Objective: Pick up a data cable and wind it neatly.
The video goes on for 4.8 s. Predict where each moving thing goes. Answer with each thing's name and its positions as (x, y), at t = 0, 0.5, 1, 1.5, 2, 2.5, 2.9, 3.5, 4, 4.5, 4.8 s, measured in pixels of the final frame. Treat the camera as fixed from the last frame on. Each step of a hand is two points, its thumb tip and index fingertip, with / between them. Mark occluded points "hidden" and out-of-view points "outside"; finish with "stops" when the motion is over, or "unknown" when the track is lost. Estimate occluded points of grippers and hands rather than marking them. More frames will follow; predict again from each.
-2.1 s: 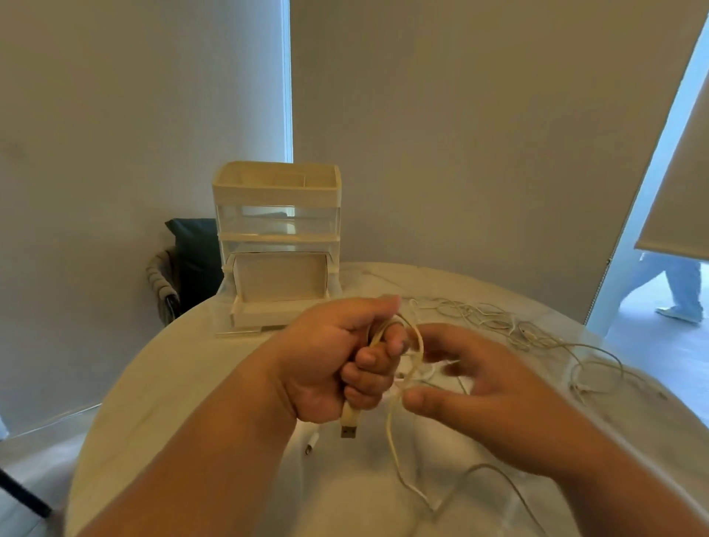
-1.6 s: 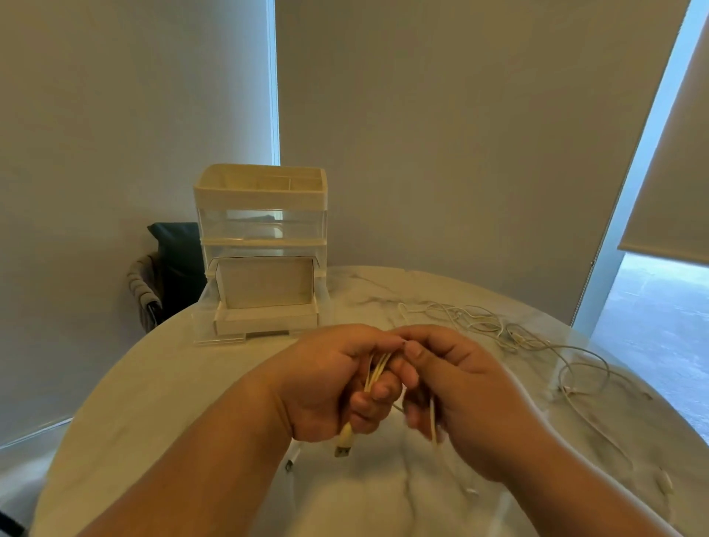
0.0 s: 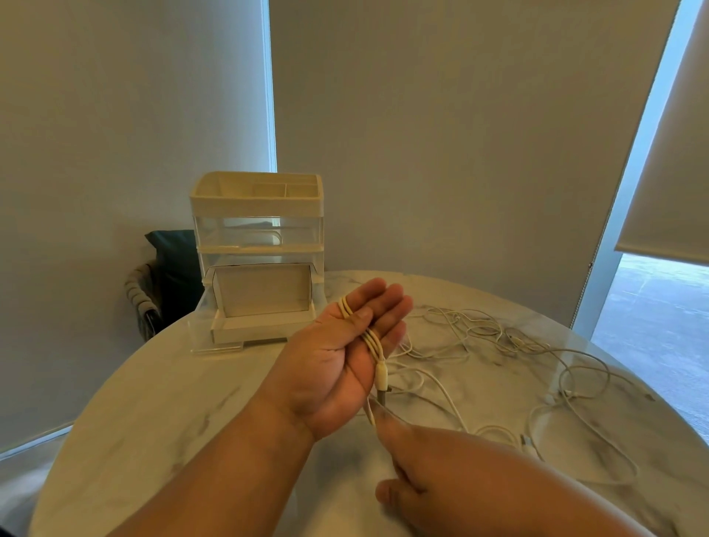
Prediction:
cream USB data cable: (371, 345) (360, 338) (373, 320) (423, 380) (408, 364) (350, 331) (341, 331) (342, 319) (395, 354) (410, 388) (411, 374)
left hand: (376, 311)/(399, 285) (363, 307)/(385, 285) (377, 324)/(407, 335) (426, 404)/(442, 429) (402, 348)/(379, 388) (330, 275)/(335, 274) (338, 290)/(359, 277) (340, 295)/(368, 291) (405, 363)/(415, 384) (419, 390)/(419, 431) (428, 380)/(413, 425)
right hand: (362, 476)/(347, 372) (402, 351)/(369, 357) (377, 402)/(375, 408) (421, 387)/(432, 376) (424, 355)/(406, 362) (394, 395)/(367, 382) (363, 425)/(339, 408) (381, 421)/(380, 426) (421, 361)/(417, 377) (417, 368)/(402, 369) (421, 359)/(409, 366)

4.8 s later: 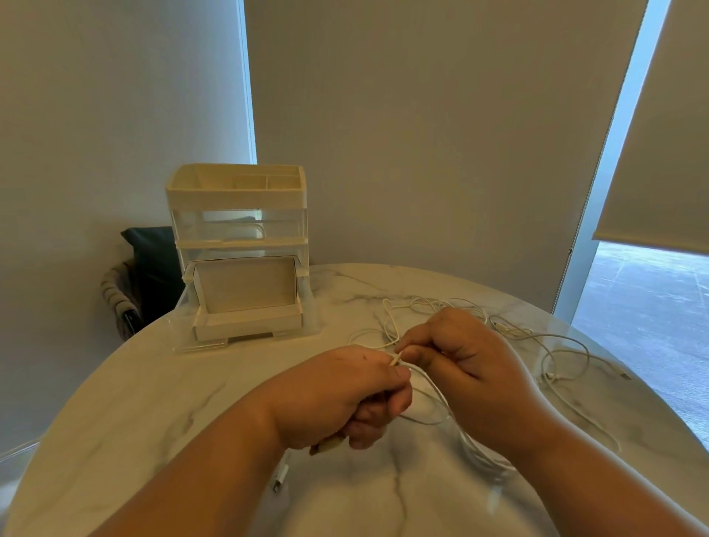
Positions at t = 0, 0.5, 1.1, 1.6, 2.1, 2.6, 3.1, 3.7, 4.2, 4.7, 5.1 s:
cream USB data cable: (397, 362) (390, 359) (355, 386) (352, 347) (390, 361) (393, 347) (389, 364) (405, 357) (401, 355) (397, 360) (392, 359)
left hand: (414, 368)/(399, 413) (379, 315)/(363, 352) (349, 295)/(343, 322) (347, 295)/(360, 312) (384, 317)/(365, 346) (389, 325)/(372, 353) (377, 317)/(400, 348) (381, 317)/(407, 327) (382, 320)/(407, 321) (380, 322)/(403, 323) (373, 321)/(398, 327)
right hand: (407, 347)/(395, 355) (402, 337)/(357, 350) (390, 347)/(402, 332) (373, 387)/(386, 368) (400, 336)/(393, 297) (389, 353)/(360, 361) (407, 332)/(408, 361) (417, 327)/(401, 359) (405, 343)/(390, 337) (406, 339)/(411, 338) (403, 334)/(374, 347)

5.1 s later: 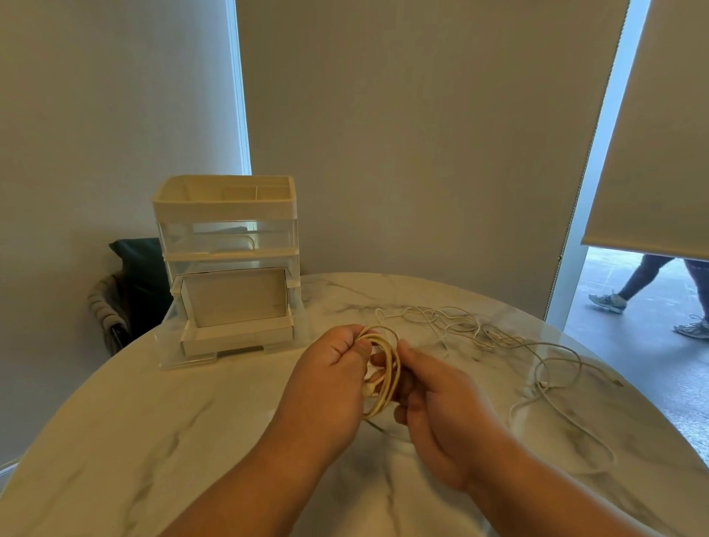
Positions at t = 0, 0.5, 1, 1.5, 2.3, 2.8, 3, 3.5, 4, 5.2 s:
cream USB data cable: (383, 372) (371, 354) (345, 346) (380, 361) (357, 340) (377, 341) (390, 347) (389, 373) (390, 378) (386, 367)
left hand: (363, 334)/(388, 340) (351, 331)/(376, 336) (319, 317)/(342, 310) (358, 333)/(381, 338) (323, 324)/(342, 320) (350, 331)/(374, 336) (368, 339)/(393, 350) (379, 351)/(379, 333) (374, 348)/(410, 334) (374, 358)/(390, 344)
right hand: (394, 346)/(364, 360) (364, 409)/(346, 378) (379, 384)/(362, 365) (381, 366)/(372, 374) (368, 359)/(374, 368) (383, 366)/(368, 343) (400, 363)/(393, 337) (398, 375)/(385, 345) (398, 380)/(399, 326) (392, 370)/(403, 327)

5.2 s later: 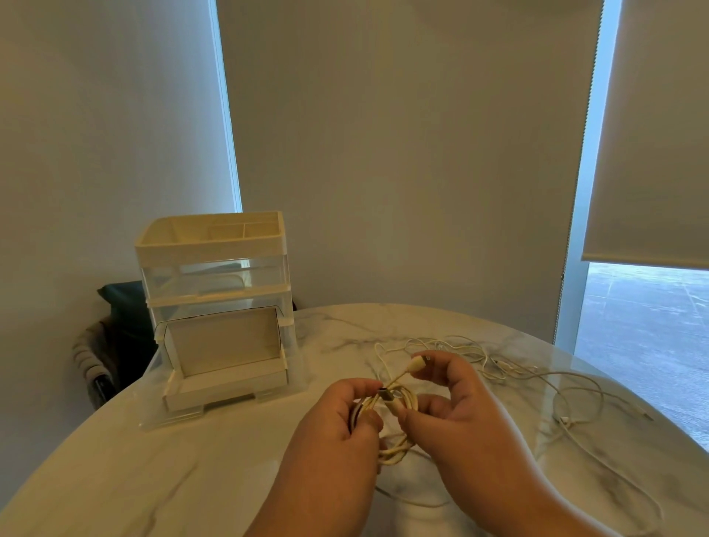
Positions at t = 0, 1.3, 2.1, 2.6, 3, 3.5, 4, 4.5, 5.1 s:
cream USB data cable: (388, 419) (388, 427) (386, 429) (382, 437) (385, 436) (387, 432) (388, 432) (381, 433) (389, 439)
left hand: (373, 408)/(390, 391) (349, 411)/(359, 388) (364, 401)/(366, 401) (364, 408)/(375, 394) (355, 417)/(372, 396) (364, 406)/(379, 389) (369, 394)/(383, 388) (356, 392)/(367, 390) (371, 389)/(378, 377)
right hand: (395, 420)/(404, 370) (397, 418)/(388, 386) (380, 423)/(381, 380) (390, 413)/(389, 363) (371, 441)/(374, 354) (391, 415)/(365, 371) (387, 406)/(376, 395) (393, 417)/(380, 380) (385, 384)/(390, 406)

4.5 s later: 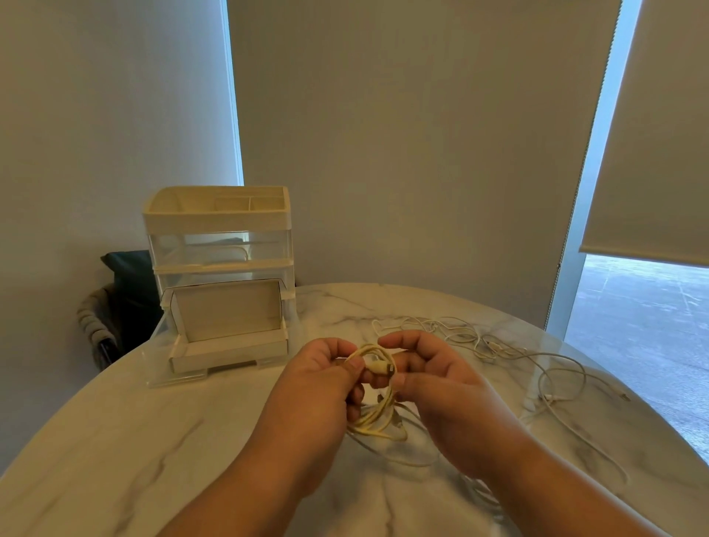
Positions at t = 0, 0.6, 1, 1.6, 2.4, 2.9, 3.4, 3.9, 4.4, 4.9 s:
cream USB data cable: (377, 396) (384, 401) (389, 407) (374, 377) (381, 386) (379, 388) (376, 376) (373, 373) (373, 369) (381, 374)
left hand: (355, 359)/(365, 357) (369, 356)/(376, 345) (375, 346)/(383, 358) (352, 340)/(365, 358) (361, 348)/(371, 367) (356, 354)/(368, 374) (350, 347)/(357, 378) (344, 342)/(354, 370) (344, 340)/(360, 353) (360, 341)/(375, 345)
right hand: (389, 382)/(378, 348) (383, 352)/(386, 373) (388, 343)/(405, 382) (375, 411)/(376, 381) (379, 410)/(365, 372) (380, 413)/(379, 362) (399, 341)/(395, 337) (407, 336)/(388, 355) (383, 374)/(381, 340) (382, 395)/(382, 355)

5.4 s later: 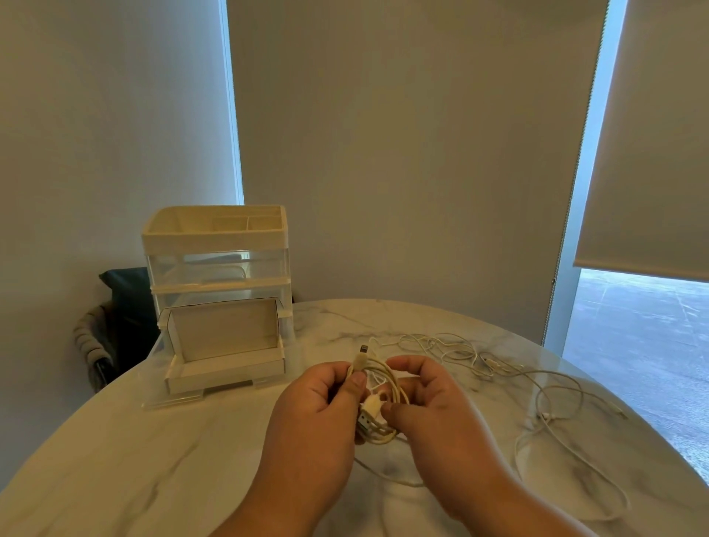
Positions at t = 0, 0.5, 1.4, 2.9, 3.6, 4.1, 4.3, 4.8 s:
cream USB data cable: (378, 399) (371, 391) (405, 417) (382, 412) (380, 423) (369, 392) (371, 398) (368, 399)
left hand: (359, 368)/(376, 378) (342, 359)/(358, 384) (388, 384)/(406, 393) (356, 381)/(377, 409) (364, 389)/(387, 392) (344, 372)/(361, 364) (349, 373)/(364, 363) (324, 354)/(360, 369)
right hand: (381, 413)/(384, 363) (387, 367)/(377, 372) (394, 355)/(393, 415) (383, 390)/(387, 380) (375, 395)/(380, 389) (392, 382)/(379, 376) (389, 394)/(378, 383) (407, 359)/(380, 376)

